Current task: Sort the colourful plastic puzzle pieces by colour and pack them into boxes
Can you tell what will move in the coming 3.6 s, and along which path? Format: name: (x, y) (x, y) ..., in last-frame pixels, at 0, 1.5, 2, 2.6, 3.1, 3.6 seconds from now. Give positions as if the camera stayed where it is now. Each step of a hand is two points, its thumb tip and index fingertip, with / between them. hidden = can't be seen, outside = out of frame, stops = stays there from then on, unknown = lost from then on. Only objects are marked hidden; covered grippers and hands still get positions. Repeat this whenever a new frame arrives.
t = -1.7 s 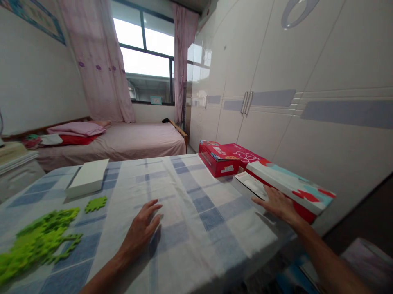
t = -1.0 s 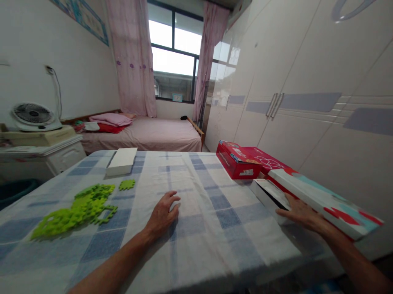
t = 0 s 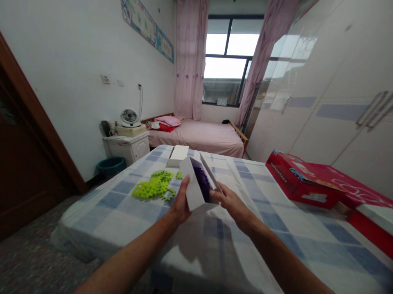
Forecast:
small white box: (195, 186) (161, 164) (158, 153) (211, 199) (219, 185) (198, 158)
flat white lid: (210, 172) (231, 179) (234, 179) (229, 189) (224, 169) (200, 149)
purple puzzle pieces: (203, 182) (167, 177) (170, 188) stops
left hand: (189, 176)/(202, 179) (167, 157)/(164, 160) (150, 145)/(159, 145) (205, 178)/(219, 186) (212, 187)/(216, 192) (219, 207)/(225, 208)
right hand: (211, 191)/(213, 180) (227, 197)/(224, 188) (231, 195)/(224, 194) (229, 194)/(227, 195) (227, 176)/(224, 175) (202, 152)/(202, 156)

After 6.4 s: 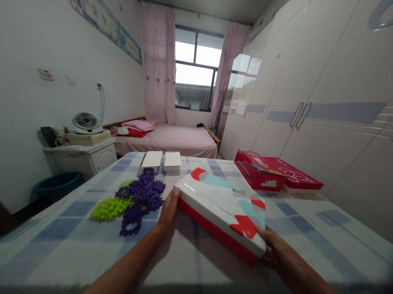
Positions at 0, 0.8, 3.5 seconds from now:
red shoebox base: (215, 230) (218, 219) (146, 169)
white, teal and red patterned lid: (222, 204) (255, 168) hidden
teal puzzle pieces: hidden (218, 212) (139, 189)
left hand: (178, 188)/(182, 186) (174, 189)/(181, 188) (152, 204)/(160, 193)
right hand: (255, 224)/(248, 217) (288, 199)/(286, 188) (136, 124)/(152, 135)

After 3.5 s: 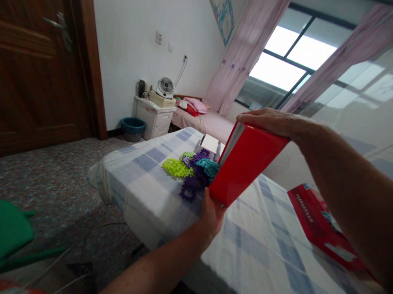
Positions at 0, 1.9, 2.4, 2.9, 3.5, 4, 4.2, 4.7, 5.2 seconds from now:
red shoebox base: (246, 162) (329, 240) hidden hidden (264, 176) (263, 176) (263, 173) (295, 155) (266, 172)
white, teal and red patterned lid: hidden outside outside outside (388, 246) (343, 218) (336, 225) (282, 187) (266, 191)
teal puzzle pieces: (209, 169) (205, 183) stops
left hand: (208, 187)/(217, 182) (242, 179)/(243, 178) (245, 196)/(243, 192) (245, 193)/(242, 191) (245, 196)/(243, 194) (253, 187)/(258, 182) (253, 176)/(254, 176) (275, 157)/(274, 154) (251, 174)/(250, 172)
right hand: (252, 113)/(249, 128) (376, 249)/(357, 239) unknown

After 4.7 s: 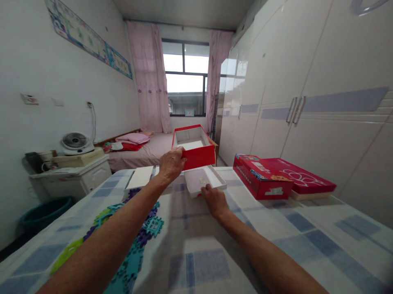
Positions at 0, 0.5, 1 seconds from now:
red shoebox base: (193, 148) (192, 173) (191, 174)
white, teal and red patterned lid: (204, 180) (192, 195) (192, 195)
left hand: (184, 159)/(183, 155) (184, 182)/(185, 180) (213, 222)/(218, 202)
right hand: (208, 194)/(204, 192) (206, 222)/(200, 218) (267, 179)/(266, 177)

